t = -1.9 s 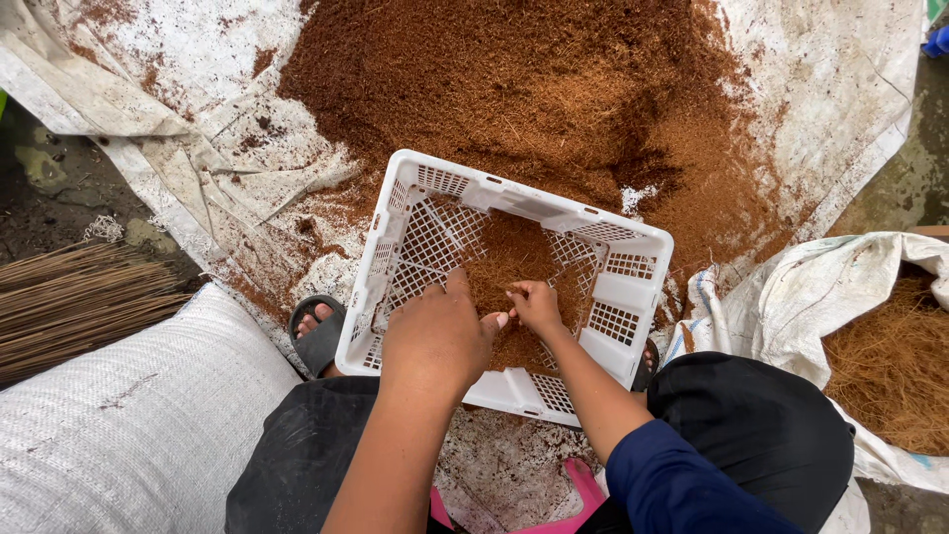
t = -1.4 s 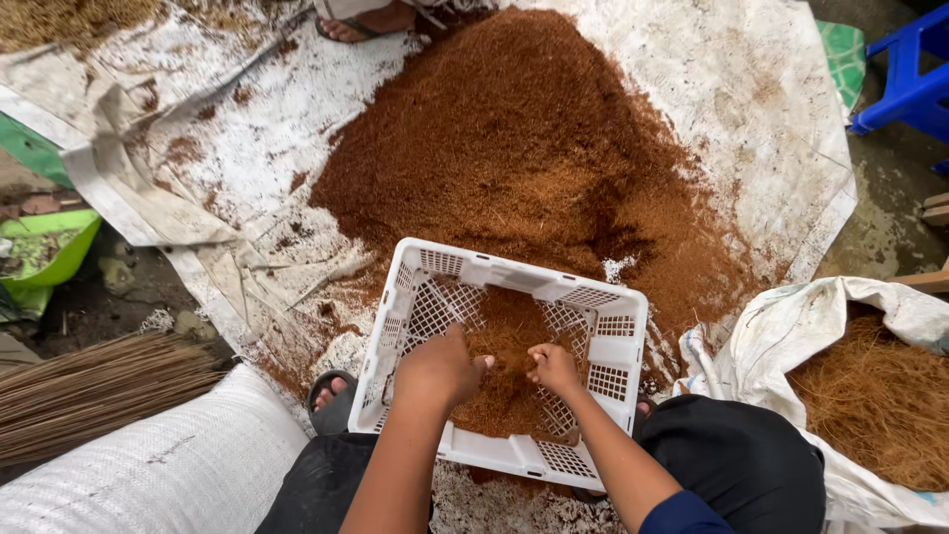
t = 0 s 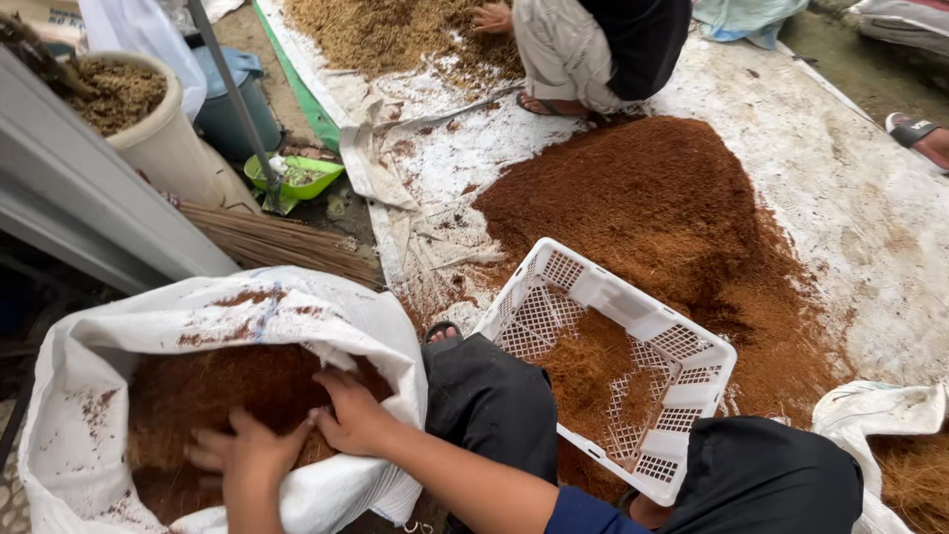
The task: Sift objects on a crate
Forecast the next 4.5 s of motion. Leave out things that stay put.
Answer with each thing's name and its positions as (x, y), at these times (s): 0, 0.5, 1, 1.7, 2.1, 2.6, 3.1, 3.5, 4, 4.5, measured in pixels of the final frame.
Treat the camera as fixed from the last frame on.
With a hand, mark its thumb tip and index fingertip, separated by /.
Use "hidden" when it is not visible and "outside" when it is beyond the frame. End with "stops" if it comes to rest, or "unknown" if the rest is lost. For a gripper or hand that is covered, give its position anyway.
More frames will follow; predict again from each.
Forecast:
clump of brown coconut fiber: hidden hidden (239, 396) (247, 398) (239, 423) (215, 431) (198, 429) (148, 407) (236, 300) (635, 245)
left hand: (315, 412)/(233, 410) (287, 381)/(204, 348) (226, 361)/(150, 362) (196, 297)/(179, 320) (203, 329)/(180, 338) (197, 341)/(185, 351) (255, 399)/(218, 386) (167, 411)/(140, 379) (227, 301)/(235, 275) (684, 254)/(650, 232)
right hand: (313, 411)/(314, 375) (292, 418)/(277, 392) (247, 353)/(287, 329) (263, 337)/(294, 333) (255, 357)/(259, 352) (249, 460)/(253, 362) (230, 472)/(221, 369) (166, 475)/(148, 352) (276, 387)/(260, 248) (631, 305)/(658, 243)

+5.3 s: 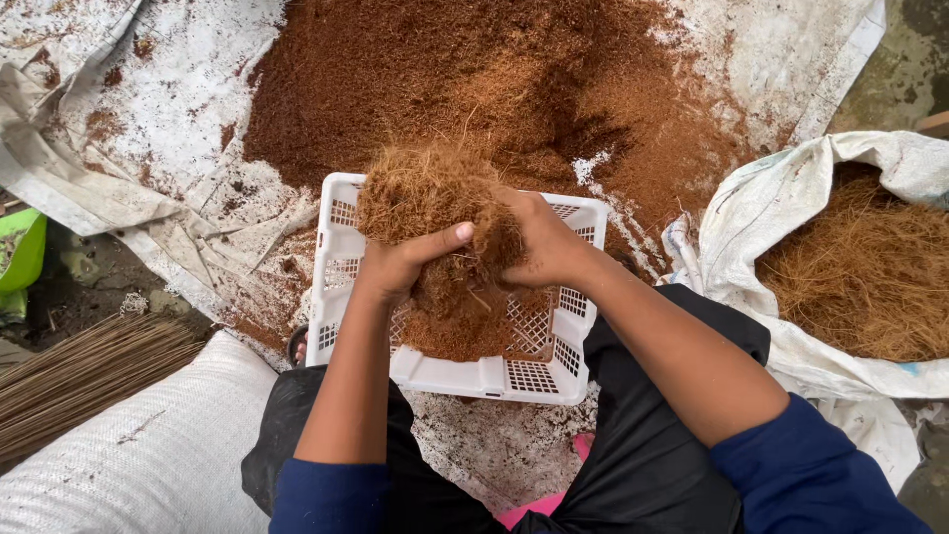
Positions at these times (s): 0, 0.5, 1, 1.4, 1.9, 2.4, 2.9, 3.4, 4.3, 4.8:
clump of brown coconut fiber: (437, 223) (459, 226) (451, 209) (441, 207) (446, 208) (470, 198) (464, 193) (452, 205) stops
left hand: (487, 213)/(455, 201) (485, 191)/(447, 216) (442, 190)/(442, 216) (435, 186)/(437, 202) (439, 170)/(449, 170) (496, 210)/(507, 224) (478, 198)/(462, 224) (537, 207)/(494, 221) (528, 202)/(505, 213) (495, 196)/(484, 208)
right hand: (500, 268)/(486, 193) (489, 273)/(501, 177) (485, 308)/(516, 173) (488, 295)/(515, 177) (485, 275)/(506, 182) (501, 251)/(515, 184) (536, 250)/(541, 211) (509, 277)/(495, 182) (537, 271)/(495, 189) (537, 264)/(486, 186)

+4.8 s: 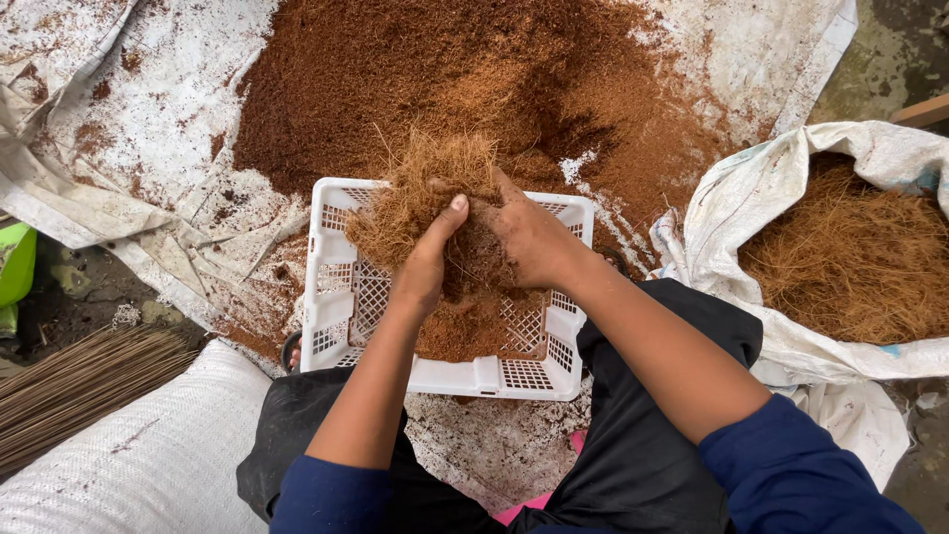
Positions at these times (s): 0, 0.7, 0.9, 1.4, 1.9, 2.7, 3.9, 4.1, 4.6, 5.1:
clump of brown coconut fiber: (434, 208) (459, 206) (450, 236) (427, 246) (415, 228) (437, 227) (463, 259) (462, 250) (467, 246) (453, 261)
left hand: (476, 194)/(468, 208) (458, 244)/(449, 232) (464, 263)/(449, 258) (452, 262)/(444, 252) (400, 238)/(429, 252) (370, 257)/(427, 244) (478, 301)/(465, 279) (473, 288)/(453, 247) (479, 284)/(462, 260) (434, 298)/(432, 242)
right hand: (522, 261)/(469, 186) (527, 195)/(520, 104) (503, 216)/(495, 156) (430, 283)/(447, 197) (452, 270)/(452, 225) (479, 254)/(468, 199) (479, 311)/(424, 255) (493, 274)/(443, 227) (471, 251)/(454, 231) (475, 287)/(447, 232)

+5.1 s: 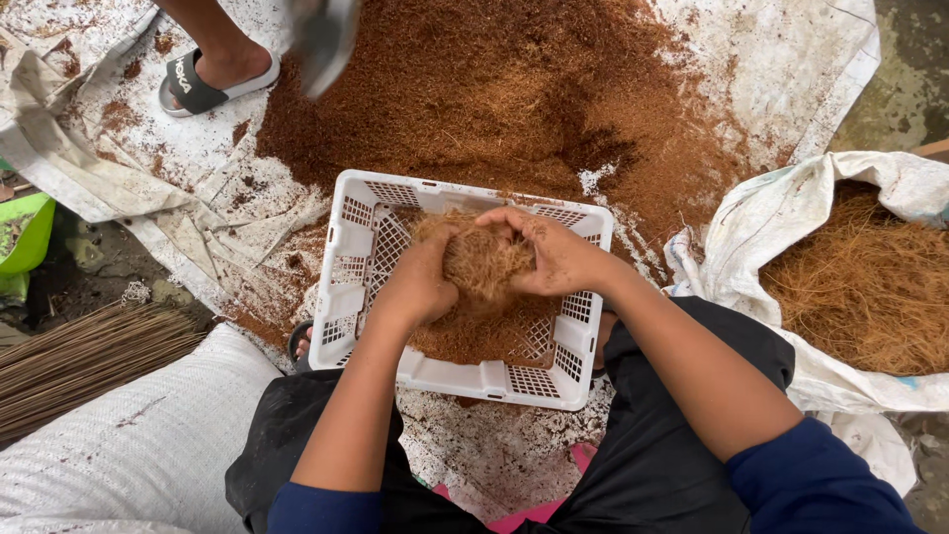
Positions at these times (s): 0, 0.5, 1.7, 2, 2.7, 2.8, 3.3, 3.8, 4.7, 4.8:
clump of brown coconut fiber: (477, 258) (469, 266) (491, 282) (481, 285) (467, 263) (469, 263) (486, 268) (487, 271) (483, 283) (486, 287)
left hand: (457, 293)/(457, 238) (463, 311)/(458, 266) (404, 267)/(391, 238) (389, 254)/(383, 237) (381, 256)/(369, 237) (377, 255)/(366, 238) (373, 256)/(360, 238) (378, 263)/(359, 243) stops
right hand: (499, 284)/(475, 228) (469, 294)/(457, 253) (483, 299)/(492, 294) (460, 287)/(486, 282) (397, 269)/(401, 277) (399, 270)/(403, 277) (427, 281)/(435, 282) (417, 280)/(428, 274) (435, 249)/(454, 259) (440, 235)/(457, 248)

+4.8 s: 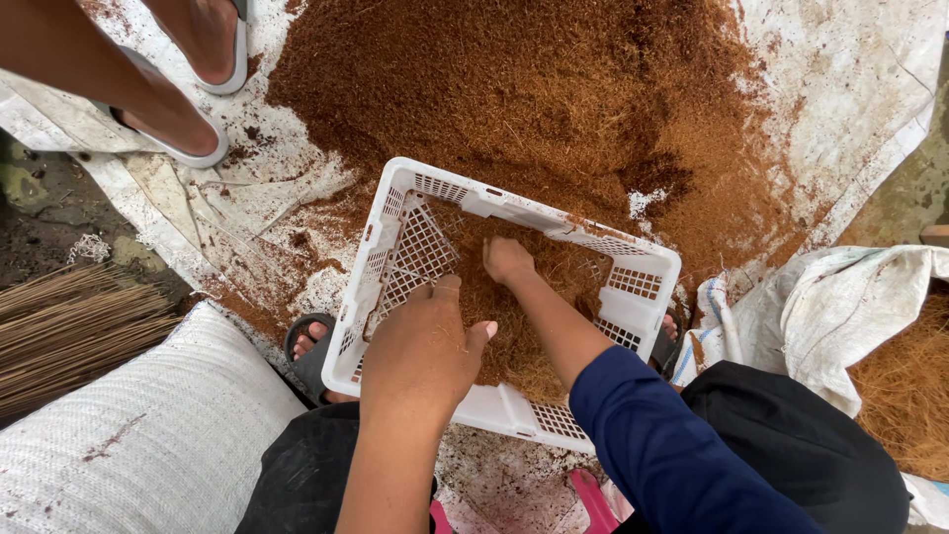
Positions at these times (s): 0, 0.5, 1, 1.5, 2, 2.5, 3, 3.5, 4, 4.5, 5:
clump of brown coconut fiber: (522, 307) (532, 298) (520, 312) (533, 303) (526, 308) (514, 318) (516, 318) (514, 316) (516, 317) (518, 314) (527, 333)
right hand: (482, 241)/(493, 255) (470, 303)/(466, 291) (519, 277)/(543, 255) (442, 337)/(435, 307) (484, 325)/(477, 305) (516, 293)/(524, 305) (520, 315)/(520, 305) (572, 303)/(580, 279) (557, 314)/(555, 302) (482, 351)/(499, 299) (557, 313)/(559, 313)

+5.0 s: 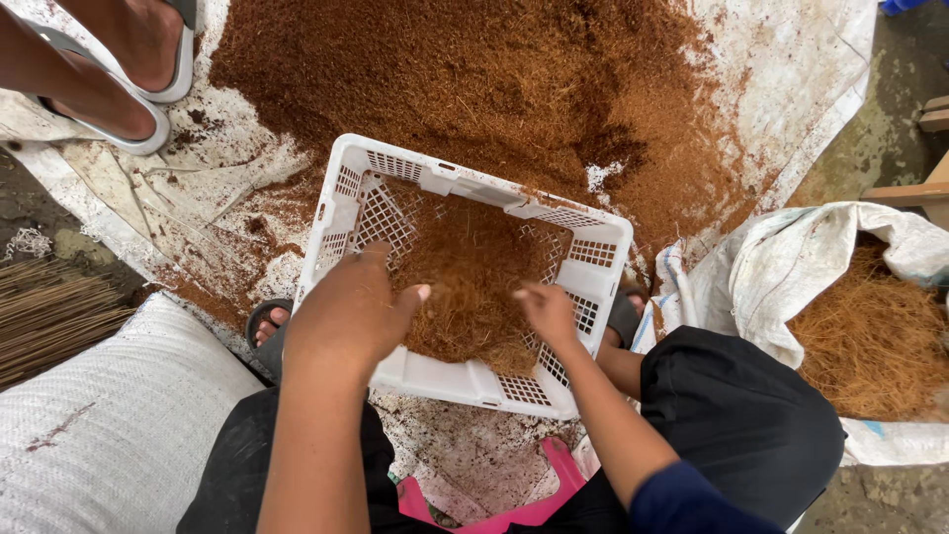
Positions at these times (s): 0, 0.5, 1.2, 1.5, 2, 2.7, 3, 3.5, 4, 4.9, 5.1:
white perforated plastic crate: (461, 276) (493, 281) (683, 258) (648, 245) (655, 232) (683, 218) (680, 214) (728, 165) (669, 235) (666, 206) (672, 210)
clump of brown coconut fiber: (467, 297) (517, 316) (731, 326) (663, 285) (709, 280) (798, 276) (790, 251) (902, 194) (793, 234) (763, 214) (734, 223)
left hand: (414, 284)/(379, 254) (407, 279)/(350, 243) (410, 235)/(388, 257) (387, 227)/(390, 253) (394, 233)/(403, 251) (368, 199)/(369, 221) (387, 181)/(372, 204) (400, 159)/(413, 216) (398, 175)/(413, 234) (354, 176)/(375, 220) (363, 189)/(378, 218)
right hand: (516, 288)/(518, 288) (605, 312)/(616, 282) (861, 296)/(867, 270) (854, 256)/(833, 261) (861, 233)/(848, 227) (910, 243)/(885, 229) (882, 248)/(862, 229) (936, 240)/(907, 224) (859, 248)/(833, 235) (886, 248)/(872, 224) (872, 236)/(860, 219)

